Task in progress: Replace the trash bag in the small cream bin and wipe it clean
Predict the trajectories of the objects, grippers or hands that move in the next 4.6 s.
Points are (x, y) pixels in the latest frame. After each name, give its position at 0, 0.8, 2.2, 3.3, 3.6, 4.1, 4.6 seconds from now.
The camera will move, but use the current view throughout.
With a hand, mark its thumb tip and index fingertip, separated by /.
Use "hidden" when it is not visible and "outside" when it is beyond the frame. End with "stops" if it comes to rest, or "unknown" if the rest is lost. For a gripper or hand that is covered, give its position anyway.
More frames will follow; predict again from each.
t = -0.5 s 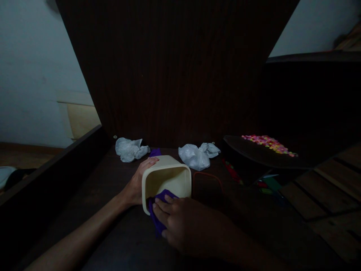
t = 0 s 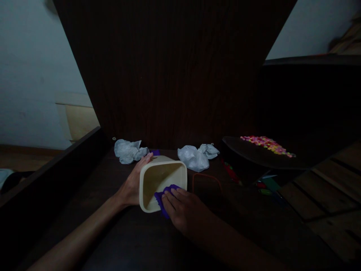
small cream plastic bin: (163, 183) (166, 173) (166, 183) (164, 182) (162, 179) (165, 183) (165, 182)
purple wiping cloth: (165, 198) (153, 192) (169, 183) (158, 184) (156, 196) (164, 187) (161, 178)
left hand: (157, 195)/(149, 161) (158, 187)/(149, 163) (161, 198)/(153, 169) (160, 192)/(152, 163) (158, 195)/(151, 161) (161, 197)/(154, 164) (162, 197)/(153, 165)
right hand: (165, 207)/(160, 197) (151, 200)/(147, 188) (141, 241)/(154, 196) (141, 237)/(149, 203) (151, 230)/(147, 196) (150, 238)/(156, 192) (152, 224)/(159, 202)

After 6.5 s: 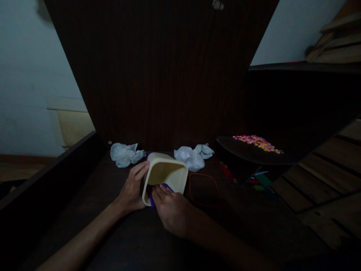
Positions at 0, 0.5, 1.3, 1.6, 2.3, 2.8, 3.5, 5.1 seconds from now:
small cream plastic bin: (165, 178) (166, 173) (162, 185) (164, 186) (163, 186) (162, 185) (163, 183) (164, 186)
purple wiping cloth: (157, 193) (150, 187) (154, 203) (158, 194) (156, 200) (154, 206) (156, 194) hidden
left hand: (154, 190)/(150, 167) (157, 194)/(149, 168) (157, 203)/(147, 169) (159, 206)/(149, 171) (157, 199)/(151, 172) stops
right hand: (156, 209)/(150, 191) (146, 191)/(143, 188) (136, 242)/(151, 196) (140, 234)/(155, 189) (139, 251)/(150, 212) (137, 260)/(146, 204) (157, 202)/(158, 202) unknown

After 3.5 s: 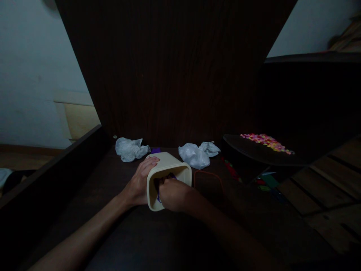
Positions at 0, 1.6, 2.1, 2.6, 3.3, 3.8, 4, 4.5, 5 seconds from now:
purple wiping cloth: (160, 190) hidden hidden (157, 204) (161, 192) (160, 196) (160, 197) (158, 202) (160, 207)

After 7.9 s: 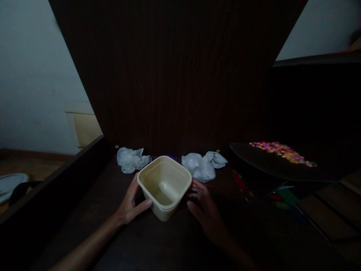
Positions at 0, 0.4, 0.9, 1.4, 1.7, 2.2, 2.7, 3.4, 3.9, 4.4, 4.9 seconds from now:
small cream plastic bin: (164, 187) (164, 187) (165, 199) stops
white plastic trash bag: (132, 160) (132, 160) (132, 160) (127, 159) (128, 149) (150, 126) (165, 157) (162, 170) (160, 155) (156, 166) (144, 149)
left hand: (149, 200)/(147, 173) (143, 189)/(149, 169) (134, 173)/(135, 160) (125, 170)/(124, 170) (113, 154)/(113, 157) (124, 146)/(126, 157) (147, 173)/(155, 179) (147, 153)/(145, 154) (125, 139)/(125, 129) (137, 153)/(140, 128) (117, 125)/(114, 99)
right hand: (188, 202)/(190, 181) (187, 210)/(187, 192) (189, 204)/(188, 200) (196, 193)/(194, 189) (206, 171)/(207, 166) (172, 149)/(185, 119) (184, 166)/(173, 145) (180, 167)/(168, 154) (206, 147)/(205, 152) (204, 168)/(192, 162) (185, 162)/(179, 167)

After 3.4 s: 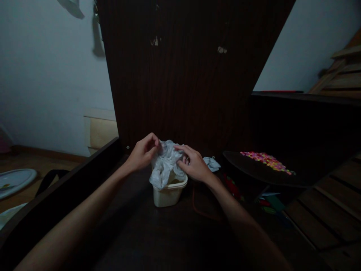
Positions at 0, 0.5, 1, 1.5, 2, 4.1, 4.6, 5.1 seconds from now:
white plastic trash bag: (167, 163) (166, 153) (163, 160) (155, 147) (167, 144) (155, 177) (157, 179) (159, 183)
left hand: (158, 148)/(157, 149) (143, 138)/(142, 131) (151, 149)/(154, 132) (141, 128)/(140, 111) (125, 125)/(128, 115) (136, 169)/(141, 164) (141, 171)/(144, 166) (141, 163)/(141, 162)
right hand: (180, 162)/(173, 152) (200, 147)/(199, 150) (197, 160)/(190, 155) (185, 157)/(180, 160) (207, 145)/(200, 141) unknown

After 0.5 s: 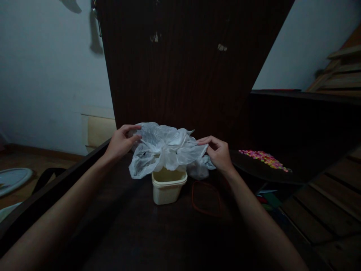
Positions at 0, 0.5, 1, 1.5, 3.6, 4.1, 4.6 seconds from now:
white plastic trash bag: (166, 150) (163, 156) (155, 143) (167, 141) (155, 174) (157, 175) (159, 180)
left hand: (142, 135)/(142, 128) (151, 146)/(153, 129) (140, 124)/(139, 107) (124, 122)/(127, 112) (135, 166)/(141, 161) (140, 168)/(143, 164) (140, 160)/(141, 159)
right hand: (200, 144)/(199, 147) (197, 156)/(190, 151) (185, 154)/(180, 157) (207, 142)/(200, 137) unknown

